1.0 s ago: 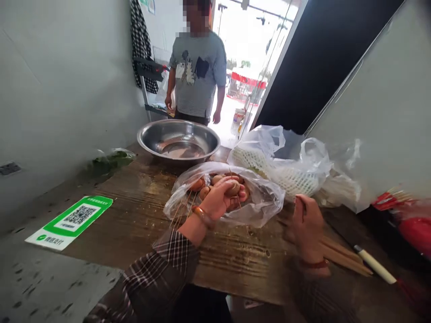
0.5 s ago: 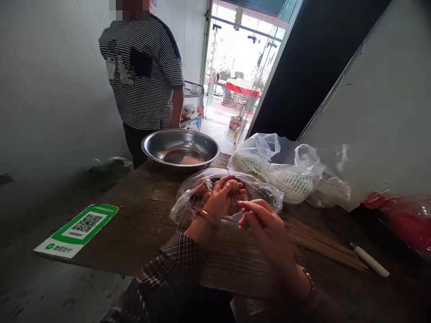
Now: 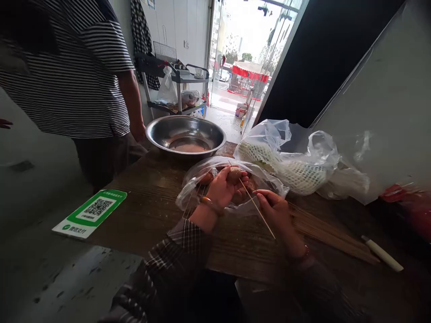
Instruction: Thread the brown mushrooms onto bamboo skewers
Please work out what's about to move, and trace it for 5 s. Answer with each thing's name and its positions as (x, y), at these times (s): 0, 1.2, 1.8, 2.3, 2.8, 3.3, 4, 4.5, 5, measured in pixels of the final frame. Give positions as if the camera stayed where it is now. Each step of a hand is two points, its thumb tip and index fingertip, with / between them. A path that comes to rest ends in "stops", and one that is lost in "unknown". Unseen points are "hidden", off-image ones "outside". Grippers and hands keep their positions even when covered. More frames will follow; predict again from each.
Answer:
brown mushroom with cracked cap: (235, 176) (251, 181) (250, 183) (246, 181) (248, 182) (249, 182) (250, 183) (251, 183) (255, 183)
bamboo skewer: hidden (271, 225) (267, 207) (257, 195) (257, 201) (256, 201) (258, 201) (256, 199) hidden
left hand: (231, 166)/(238, 168) (249, 172)/(255, 175) (251, 173)/(252, 175) (246, 173)/(248, 173) (247, 175)/(251, 175) (247, 175)/(250, 175) (249, 176)/(253, 176) (250, 177)/(253, 176) (261, 180)/(257, 178)

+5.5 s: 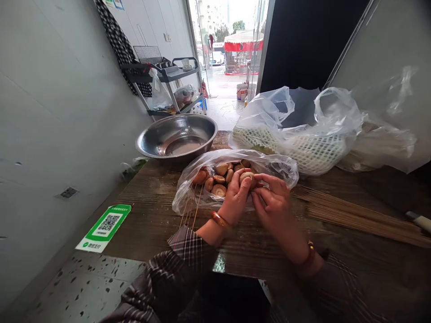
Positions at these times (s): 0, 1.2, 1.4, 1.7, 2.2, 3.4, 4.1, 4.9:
brown mushroom with cracked cap: (247, 179) (229, 171) (231, 172) (234, 173) (240, 177) (248, 180) stops
left hand: (251, 175)/(249, 171) (230, 163)/(232, 163) (230, 165)/(234, 163) (233, 168)/(238, 165) (245, 172)/(246, 171) (249, 174)/(252, 173) stops
right hand: (254, 191)/(248, 192) (249, 202)/(245, 200) (246, 204)/(243, 202) (249, 204)/(243, 200) (250, 203)/(244, 201) (248, 198)/(245, 201) (250, 195)/(245, 196) (251, 197)/(249, 207)

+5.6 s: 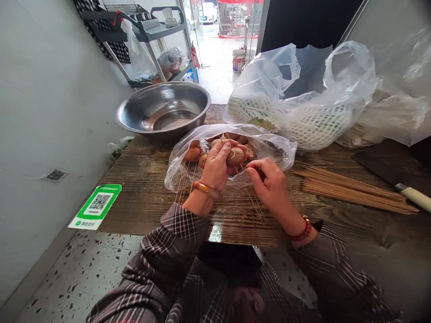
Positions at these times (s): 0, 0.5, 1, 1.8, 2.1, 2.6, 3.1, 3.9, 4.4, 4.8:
brown mushroom with cracked cap: (235, 156) (250, 149) (249, 151) (235, 162) (234, 163) (236, 165) (237, 165) (237, 166) (240, 166) (242, 165)
round brown mushroom: hidden hidden hidden (210, 134) (208, 135) (213, 138) (217, 144) (219, 147) (225, 149) (228, 149)
bamboo skewer: (256, 196) (260, 165) (260, 166) (246, 173) (246, 172) hidden hidden hidden hidden hidden
bamboo skewer: (251, 198) (257, 167) (256, 167) (243, 175) (243, 174) hidden hidden hidden hidden hidden
left hand: (234, 140)/(236, 145) (228, 140)/(233, 141) (231, 170)/(232, 164) (206, 132)/(210, 124) (208, 130)/(213, 128) (214, 133)/(215, 131) (217, 138)/(218, 132) (216, 135)/(222, 136) (224, 137)/(229, 138) (228, 137)/(231, 138)
right hand: (247, 170)/(245, 173) (251, 165)/(251, 165) (252, 164)/(251, 165) (239, 177)/(240, 176) (240, 177)/(240, 176) (240, 179)/(242, 155) (242, 178)/(241, 154) (242, 177)/(240, 155) (244, 175)/(242, 152) (245, 174)/(242, 152)

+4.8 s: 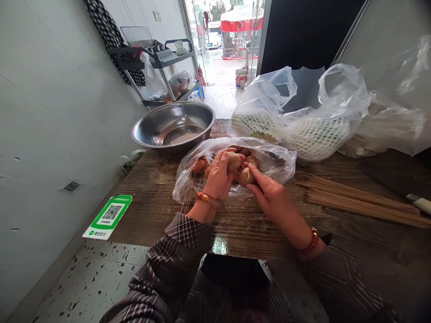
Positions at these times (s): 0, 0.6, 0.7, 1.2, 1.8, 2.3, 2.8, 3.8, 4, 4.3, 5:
brown mushroom with cracked cap: (246, 176) (246, 177) (246, 177) (246, 176) (245, 176) (233, 175) (230, 181) (191, 164) (192, 163) (193, 162) (197, 159)
round brown mushroom: (233, 161) (234, 162) (235, 161) (235, 163) (232, 164) (216, 163) (207, 177) (187, 161) (192, 160) (202, 160) (231, 159)
bamboo skewer: hidden hidden hidden hidden hidden (245, 191) (243, 204) (184, 199) (186, 194) stops
bamboo skewer: hidden hidden hidden hidden hidden (241, 194) (239, 206) (181, 199) (184, 193) stops
left hand: (233, 151)/(236, 151) (245, 159)/(239, 154) (246, 160)/(240, 155) (247, 161)/(241, 153) (237, 154)/(244, 154) (221, 148)/(229, 151) (197, 150)/(196, 142) (185, 180)/(186, 170) (172, 172)/(167, 162) (227, 190)/(225, 175) (293, 214)/(278, 203)
right hand: (249, 185)/(246, 164) (249, 186)/(246, 164) (249, 185)/(246, 164) (248, 184)/(247, 163) (247, 185)/(249, 162) (250, 201)/(249, 189) (243, 208)/(240, 206) (184, 187)/(187, 190) (212, 202)/(209, 194) (298, 176)/(293, 174) (322, 170)/(317, 171)

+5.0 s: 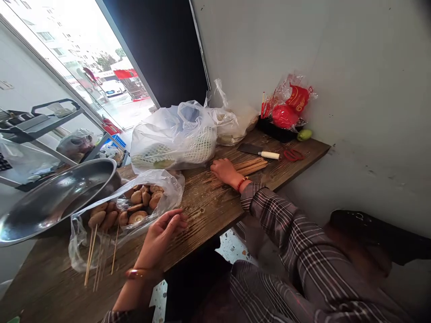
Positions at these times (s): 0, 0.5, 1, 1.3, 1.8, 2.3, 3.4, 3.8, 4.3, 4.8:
large brown mushroom: hidden hidden hidden (110, 234) (125, 222) (154, 201) (141, 206) (142, 206) (150, 203) (142, 208)
bamboo skewer: hidden (182, 171) (143, 217) (170, 200) (164, 203) (168, 195) (160, 207) (160, 207) (162, 207) (157, 209)
left hand: (181, 215)/(184, 212) (179, 215)/(183, 212) (132, 229)/(138, 226) (132, 225)/(128, 226) (124, 223)/(131, 215) (152, 202)/(152, 195) (139, 203)/(144, 198) (140, 204)/(146, 196) (149, 203)/(153, 196) (136, 205)/(146, 197)
right hand: (213, 170)/(214, 172) (183, 172)/(180, 174) (149, 215)/(146, 218) (170, 201)/(169, 203) (162, 205)/(161, 207) (163, 197)/(160, 196) (156, 210)/(155, 210) (156, 210)/(158, 212) (154, 206)/(165, 213) (151, 211)/(159, 214)

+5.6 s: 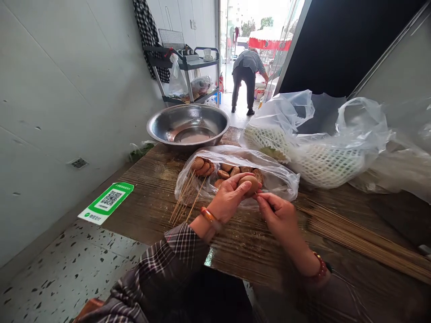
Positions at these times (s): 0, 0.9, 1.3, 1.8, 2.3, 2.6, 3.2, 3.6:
left hand: (254, 183)/(255, 177) (253, 182)/(254, 178) (255, 185)/(256, 180) (255, 183)/(255, 180) (229, 163)/(227, 167) (244, 173)/(243, 174) (257, 186)/(255, 189) (240, 171)/(239, 171)

